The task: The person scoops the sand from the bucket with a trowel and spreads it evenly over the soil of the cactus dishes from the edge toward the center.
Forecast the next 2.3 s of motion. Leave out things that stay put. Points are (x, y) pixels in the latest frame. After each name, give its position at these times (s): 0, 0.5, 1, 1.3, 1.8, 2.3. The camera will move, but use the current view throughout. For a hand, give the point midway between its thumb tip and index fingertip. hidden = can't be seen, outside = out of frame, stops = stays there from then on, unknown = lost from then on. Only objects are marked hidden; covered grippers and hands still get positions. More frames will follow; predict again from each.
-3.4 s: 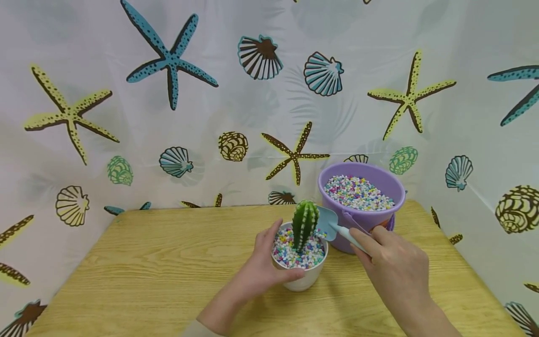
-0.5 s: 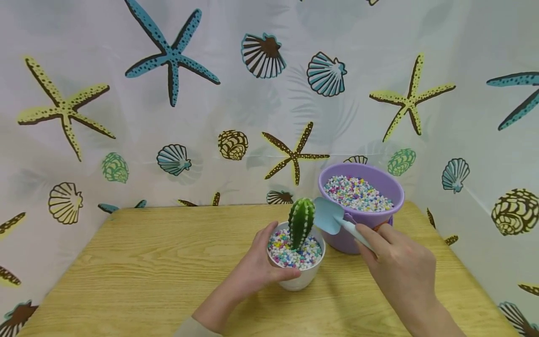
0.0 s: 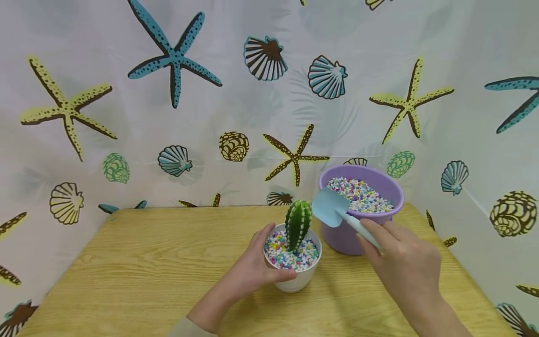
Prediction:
light blue plastic trowel: (347, 217) (368, 201) (384, 196) (383, 199) (387, 199) (390, 194)
right hand: (337, 222) (356, 207) (365, 200) (364, 199) (367, 197) (372, 192)

